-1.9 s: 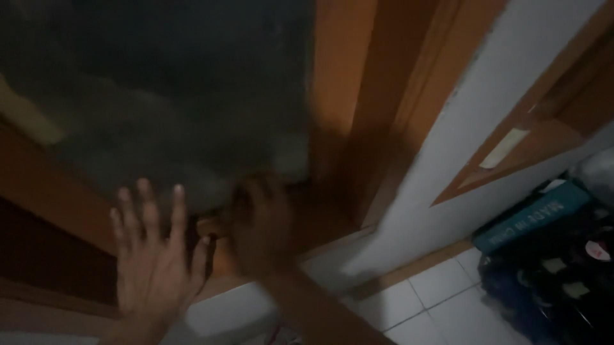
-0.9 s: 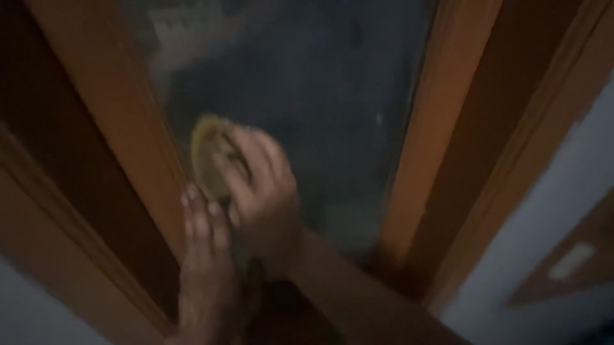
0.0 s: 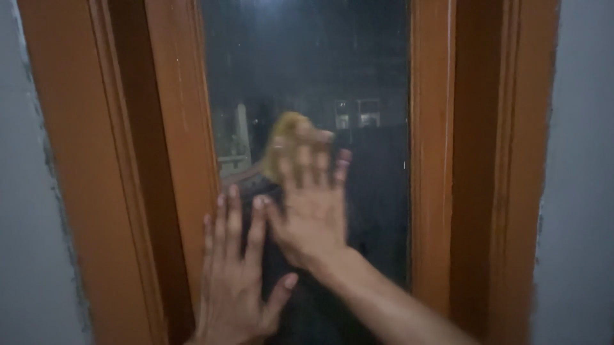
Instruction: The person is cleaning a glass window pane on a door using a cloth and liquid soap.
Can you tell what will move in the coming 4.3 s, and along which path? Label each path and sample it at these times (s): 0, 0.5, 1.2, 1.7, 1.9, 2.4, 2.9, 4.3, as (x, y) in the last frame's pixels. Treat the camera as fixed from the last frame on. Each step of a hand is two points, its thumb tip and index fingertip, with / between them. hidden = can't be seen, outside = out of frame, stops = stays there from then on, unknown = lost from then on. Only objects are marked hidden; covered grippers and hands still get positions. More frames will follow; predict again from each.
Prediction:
yellow cleaning cloth: (293, 149) (284, 112) (283, 114) (273, 115) (296, 140) (429, 200) outside outside
left hand: (295, 267)/(255, 199) (291, 213)/(247, 152) (279, 173)/(235, 117) (276, 156)/(234, 109) (304, 166)/(255, 125) (438, 206)/(437, 191) outside outside
right hand: (261, 195)/(288, 139) (273, 153)/(276, 106) (274, 155)/(272, 102) (286, 148)/(268, 116) (326, 138)/(313, 117) (464, 192)/(453, 171) outside outside

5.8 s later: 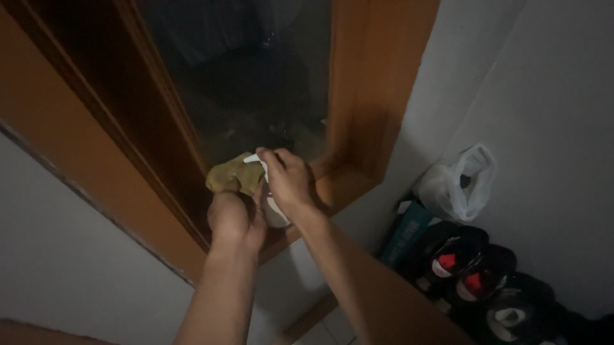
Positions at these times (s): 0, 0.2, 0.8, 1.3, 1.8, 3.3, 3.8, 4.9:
left hand: (230, 184)/(237, 172) (226, 178)/(237, 171) (227, 181)/(236, 173) (219, 183)/(229, 175) (223, 180)/(233, 172) (220, 180)/(230, 168) (212, 194)/(224, 180) unknown
right hand: (262, 152)/(257, 161) (258, 148)/(255, 162) (263, 152)/(259, 162) (258, 149)/(256, 163) (259, 145)/(257, 161) (260, 143)/(262, 159) (285, 128)/(295, 131) unknown

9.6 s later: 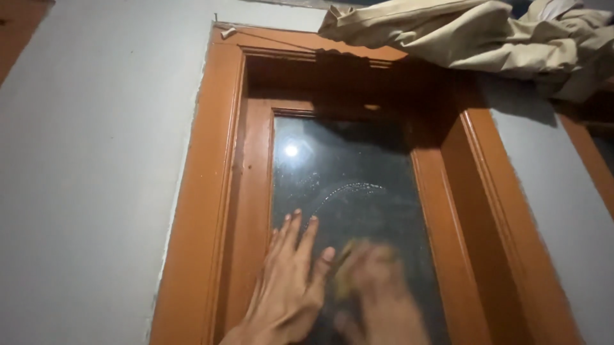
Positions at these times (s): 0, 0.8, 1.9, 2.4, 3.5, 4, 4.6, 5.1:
yellow cleaning cloth: (363, 266) (338, 237) (324, 178) (325, 193) (394, 212) (387, 238) (336, 272) (340, 303)
left hand: (330, 247)/(307, 217) (330, 217)/(304, 184) (331, 193)/(292, 159) (331, 201)/(294, 164) (343, 241)/(321, 200) (343, 253)/(319, 219) (341, 302)/(313, 253) (352, 322)/(314, 273)
right hand: (336, 313)/(357, 256) (307, 300)/(309, 233) (302, 219)/(295, 176) (291, 241)/(292, 183) (372, 245)/(389, 199) (360, 280)/(380, 226) (316, 337)/(336, 263) outside/(331, 292)

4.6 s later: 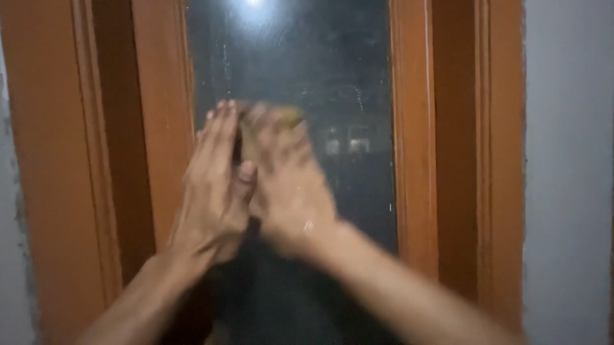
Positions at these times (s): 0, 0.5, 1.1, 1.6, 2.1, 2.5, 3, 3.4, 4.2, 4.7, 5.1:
yellow cleaning cloth: (271, 129) (270, 162) (275, 246) (293, 282) (295, 324) (282, 319) outside (258, 331) outside outside outside
left hand: (247, 164)/(228, 105) (256, 186)/(230, 130) (264, 247)/(238, 177) (281, 293)/(245, 213) (288, 314)/(258, 237) outside/(254, 285) outside/(235, 322) outside/(226, 341) outside outside outside
right hand: (248, 194)/(270, 118) (249, 211)/(259, 151) (249, 312)/(249, 251) outside/(278, 284) outside/(278, 313) outside/(263, 318) outside outside/(245, 337) outside outside outside

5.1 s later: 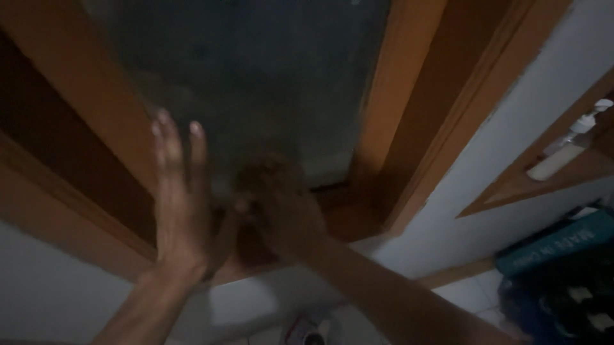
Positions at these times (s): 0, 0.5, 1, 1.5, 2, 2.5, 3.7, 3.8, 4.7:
yellow cleaning cloth: (266, 178) (324, 178) (280, 179) (243, 192) (197, 59) hidden hidden hidden hidden
left hand: (246, 194)/(192, 128) (256, 203)/(232, 126) (263, 202)/(216, 133) (242, 201)/(197, 134) (226, 151)/(118, 46) unknown
right hand: (247, 215)/(247, 180) (286, 208)/(306, 175) (266, 219)/(280, 176) (239, 240)/(231, 199) (191, 153)/(175, 80) unknown

